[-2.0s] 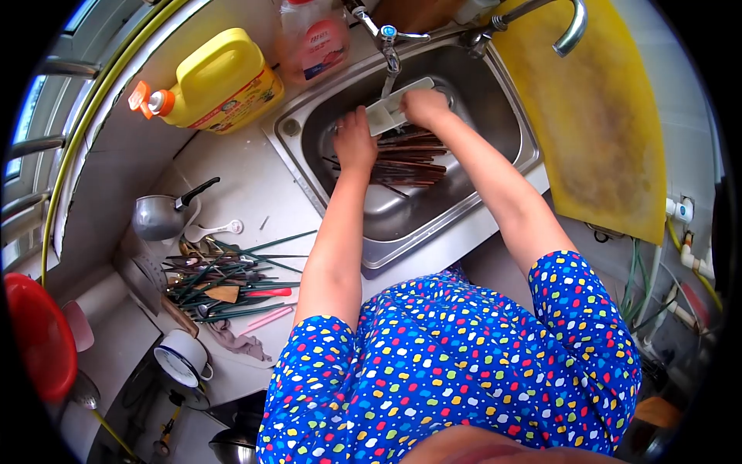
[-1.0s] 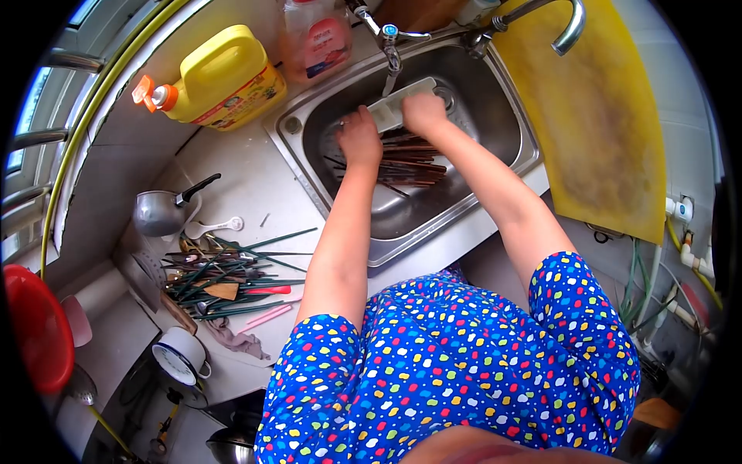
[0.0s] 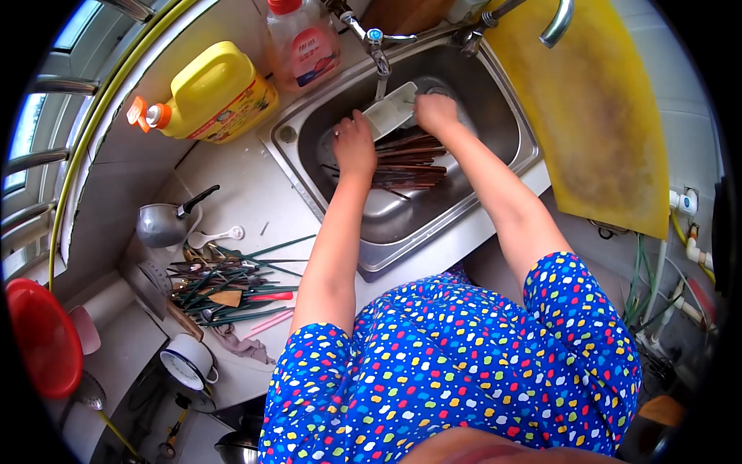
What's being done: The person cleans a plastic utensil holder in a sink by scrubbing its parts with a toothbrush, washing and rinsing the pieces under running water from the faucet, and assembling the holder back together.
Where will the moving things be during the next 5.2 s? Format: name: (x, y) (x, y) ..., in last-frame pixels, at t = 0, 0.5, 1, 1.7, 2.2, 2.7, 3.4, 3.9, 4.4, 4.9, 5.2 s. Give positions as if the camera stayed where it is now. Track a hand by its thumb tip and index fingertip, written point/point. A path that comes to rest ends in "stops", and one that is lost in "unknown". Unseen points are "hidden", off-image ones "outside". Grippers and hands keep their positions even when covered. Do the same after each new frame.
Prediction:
white plastic utensil holder: (388, 111) (387, 114) (388, 113) (391, 113) (394, 112) (394, 113) (397, 117) (401, 124) (404, 131) (404, 128) (397, 115)
teal toothbrush: (410, 102) (410, 99) (404, 108) (412, 97) (416, 95) (417, 92) (422, 102) (419, 97) (415, 107) (413, 104) (421, 78)
left hand: (362, 137)/(354, 113) (360, 139)/(351, 114) (365, 140)/(354, 111) (364, 140)/(356, 111) (369, 142)/(359, 110) (369, 142)/(362, 112) (370, 140)/(366, 117) (375, 141)/(370, 126) (384, 144)/(377, 129) (382, 141)/(375, 125) (367, 134)/(364, 117)
right hand: (417, 106)/(421, 106) (414, 101)/(416, 100) (410, 110)/(411, 109) (420, 100)/(421, 102) (429, 93)/(423, 90) (431, 83)/(429, 83) (444, 99)/(445, 97) (434, 90)/(430, 89) (434, 107)/(431, 105) (427, 101)/(424, 101) (438, 80)/(432, 73)

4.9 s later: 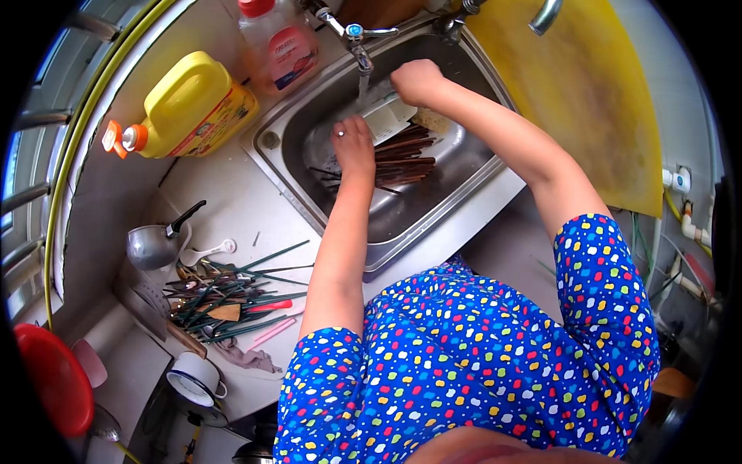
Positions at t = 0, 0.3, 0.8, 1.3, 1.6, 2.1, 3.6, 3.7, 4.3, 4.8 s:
white plastic utensil holder: (386, 119) (378, 107) (381, 110) (384, 108) (383, 108) (382, 107) (376, 113) stops
teal toothbrush: (393, 94) (399, 68) (397, 90) (400, 90) (399, 88) (398, 89) (385, 109) (378, 104) (384, 105) (377, 110)
left hand: (365, 135)/(356, 119) (349, 129)/(344, 113) (351, 131)/(350, 112) (353, 129)/(352, 112) (353, 129)/(351, 110) (353, 133)/(352, 113) (354, 125)/(349, 109) (355, 123)/(349, 107) (352, 131)/(353, 109) (347, 136)/(350, 109)
right hand: (408, 91)/(405, 90) (418, 67)/(410, 61) (411, 81)/(409, 80) (410, 83)/(409, 83) (409, 78)/(409, 79) (414, 83)/(412, 82) (401, 104)/(398, 103) (398, 102)/(395, 100) (387, 109)/(389, 108) (389, 110)/(390, 107)

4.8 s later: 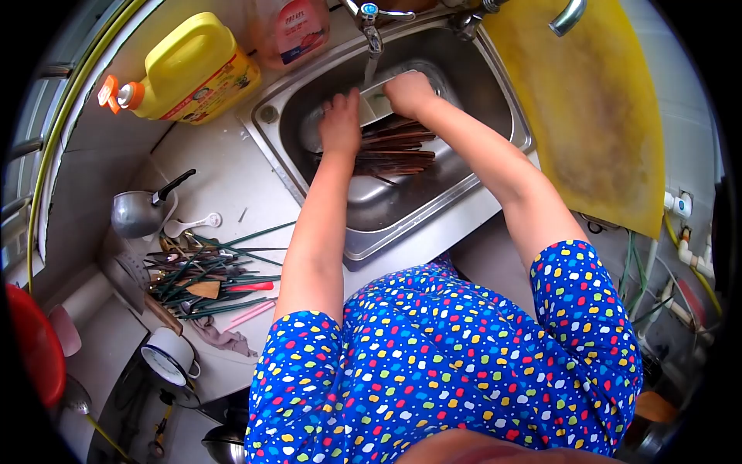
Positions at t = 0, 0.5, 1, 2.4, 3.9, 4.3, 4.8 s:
white plastic utensil holder: (379, 103) (379, 102) (386, 99) (380, 97) (402, 86) (388, 90) (377, 95)
teal toothbrush: (381, 96) (383, 100) (404, 93) (365, 114) hidden hidden (397, 87)
left hand: (349, 120)/(354, 92) (352, 126)/(352, 91) (353, 129)/(349, 91) (371, 132)/(350, 99) (371, 109)/(369, 88) (353, 116)/(352, 94) (350, 123)/(340, 98)
right hand: (394, 97)/(395, 94) (398, 94)/(397, 93) (417, 92)/(417, 88) (377, 114)/(379, 108) (390, 94)/(390, 93) (369, 108)/(370, 104) (416, 89)/(412, 88)

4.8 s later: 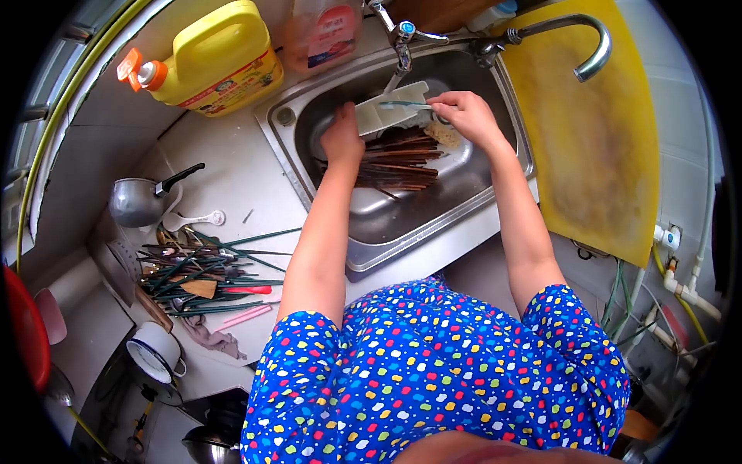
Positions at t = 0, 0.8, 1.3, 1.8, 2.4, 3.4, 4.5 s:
teal toothbrush: (413, 104) (392, 109) (387, 117) (393, 114) (400, 111) (408, 105) (397, 144)
right hand: (431, 109)/(426, 106) (401, 110)/(400, 108) (398, 119)/(400, 118) (395, 126)/(395, 124) (409, 112)/(412, 111) (422, 106)/(421, 103) (405, 159)/(405, 178)

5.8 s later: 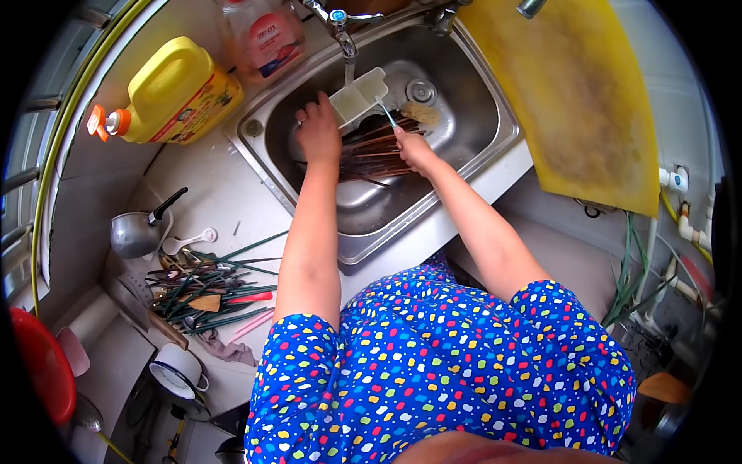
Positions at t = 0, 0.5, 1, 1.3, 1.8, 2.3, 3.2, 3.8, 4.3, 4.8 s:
teal toothbrush: (388, 116) (398, 105) (401, 99) (383, 99) (404, 88) (403, 80) (390, 101) (359, 106) (364, 112) hidden
left hand: (336, 129)/(321, 96) (339, 129)/(324, 95) (338, 132)/(323, 97) (338, 135)/(324, 99) (337, 132)/(326, 98) (338, 134)/(330, 99) (345, 139)/(313, 99) (350, 131)/(306, 103) (350, 132)/(324, 105) (345, 130)/(321, 108)
right hand: (396, 126)/(400, 147) (404, 115)/(411, 134) (408, 113)/(408, 134) (386, 109)/(386, 130) (422, 88)/(431, 91) (417, 76)/(428, 72) (409, 105)/(401, 96) (377, 121)/(370, 108) (379, 109)/(376, 104) (373, 100)/(370, 99)

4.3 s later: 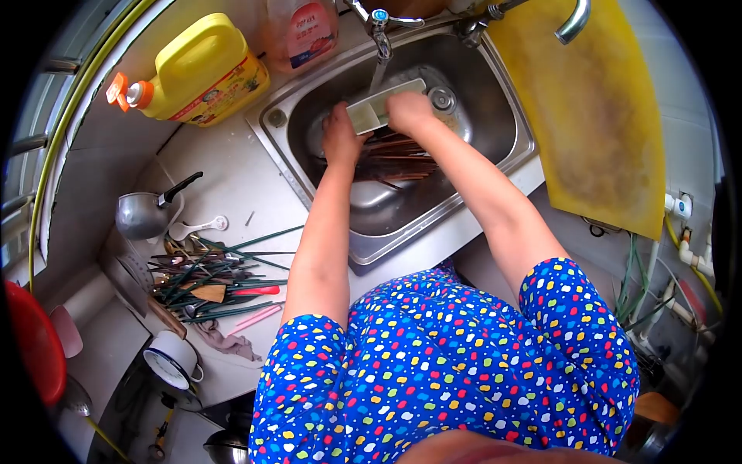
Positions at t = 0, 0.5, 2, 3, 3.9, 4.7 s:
teal toothbrush: (384, 115) hidden (408, 87) (403, 105) (390, 77) (416, 102)
left hand: (369, 133)/(345, 104) (364, 130)/(343, 106) (355, 136)/(345, 115) (355, 141)/(351, 111) (364, 79)/(363, 72) (377, 130)/(348, 99)
right hand: (399, 113)/(396, 108) (394, 104)/(391, 102) (423, 89)/(419, 88) (421, 110)/(418, 106) (404, 75)/(392, 73) (433, 104)/(431, 103)

